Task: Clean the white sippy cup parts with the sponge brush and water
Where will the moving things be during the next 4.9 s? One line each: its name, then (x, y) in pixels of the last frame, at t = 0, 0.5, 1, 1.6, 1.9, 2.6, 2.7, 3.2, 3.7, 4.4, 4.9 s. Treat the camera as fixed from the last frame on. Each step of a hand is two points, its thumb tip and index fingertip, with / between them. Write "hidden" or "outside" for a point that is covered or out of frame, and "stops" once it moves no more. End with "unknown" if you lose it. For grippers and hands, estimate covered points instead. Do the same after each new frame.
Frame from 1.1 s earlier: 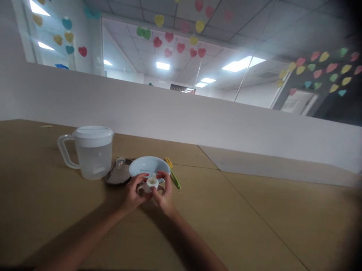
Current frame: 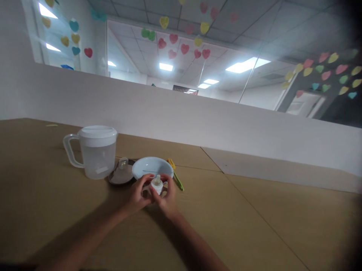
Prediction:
clear dome cap: (124, 163) (124, 163) (126, 165) (123, 165) (142, 175) (157, 181) stops
left hand: (154, 197)/(153, 178) (129, 172)/(129, 165) (131, 173)/(127, 169) (125, 166)/(123, 159) (138, 179)/(136, 164) (151, 189)/(153, 173) (151, 189)/(150, 170) (151, 190)/(155, 175) stops
right hand: (152, 188)/(159, 177) (151, 190)/(157, 179) (150, 190)/(155, 179) (150, 191)/(156, 179) (152, 195)/(161, 175) (154, 192)/(159, 180) (154, 192)/(159, 181) (155, 193)/(157, 179) (156, 193)/(156, 183) (155, 192)/(155, 185) (154, 192)/(155, 187)

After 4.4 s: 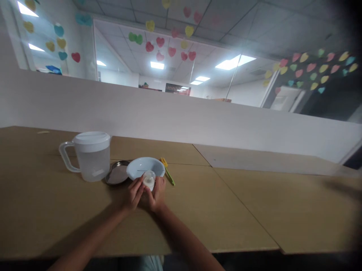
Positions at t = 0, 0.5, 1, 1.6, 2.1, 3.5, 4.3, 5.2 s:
clear dome cap: (149, 178) (150, 178) (149, 178) (149, 178) (149, 178) (168, 167) (141, 171) (141, 171)
left hand: (143, 186)/(147, 175) (143, 186)/(146, 175) (142, 185)/(146, 176) (142, 185)/(146, 177) (147, 190)/(145, 178) (149, 191)/(145, 181) (148, 191)/(145, 180) (149, 194)/(147, 185)
right hand: (148, 188)/(149, 182) (147, 188)/(148, 183) (147, 187)/(149, 185) (146, 188)/(149, 184) (146, 186)/(151, 170) (163, 170)/(171, 161) (151, 178)/(151, 175) (147, 188)/(147, 176)

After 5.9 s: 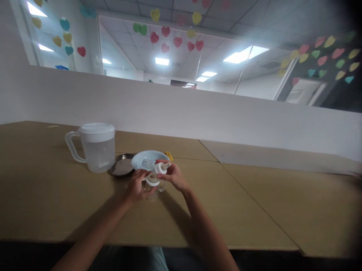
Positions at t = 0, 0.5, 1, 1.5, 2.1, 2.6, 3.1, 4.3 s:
white screw collar ring: (161, 168) (160, 171) (161, 174) (169, 141) (166, 153) (155, 165) (153, 158) (149, 161)
silicone nipple with straw: (165, 166) (164, 169) (164, 174) (171, 141) (164, 154) (155, 165) (155, 158) (153, 158)
left hand: (154, 186)/(152, 176) (155, 186)/(153, 176) (155, 186)/(153, 175) (157, 186)/(154, 175) (151, 182)/(147, 165) (145, 177)/(145, 165) (146, 161)/(148, 155) (149, 166)/(148, 155)
right hand: (157, 178)/(156, 163) (155, 180)/(155, 165) (155, 181)/(152, 168) (162, 150)/(159, 138) (163, 158)/(161, 150) (153, 171)/(151, 166) (151, 167)/(152, 156) (144, 164)/(150, 159)

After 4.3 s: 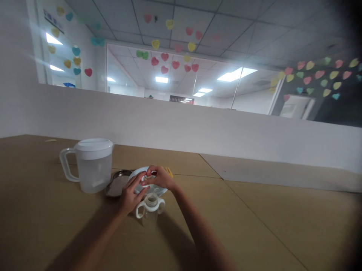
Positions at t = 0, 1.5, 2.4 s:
white screw collar ring: (147, 180) (143, 180) (144, 189)
silicone nipple with straw: (151, 177) (159, 168) (157, 182)
left hand: (147, 186)/(146, 173) (144, 185)/(143, 173) (144, 189)/(145, 190)
right hand: (140, 185)/(148, 178) (151, 169)/(154, 168) (161, 185)/(155, 183)

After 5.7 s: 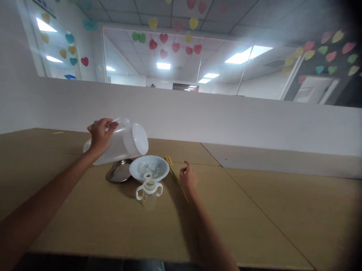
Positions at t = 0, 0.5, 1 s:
clear pitcher with white lid: (120, 142) (128, 144) (121, 147)
left hand: (115, 124)/(113, 123) (140, 128)/(138, 127) (139, 130)/(136, 129)
right hand: (184, 169)/(185, 162) (180, 176)/(178, 176) (179, 176)/(177, 177)

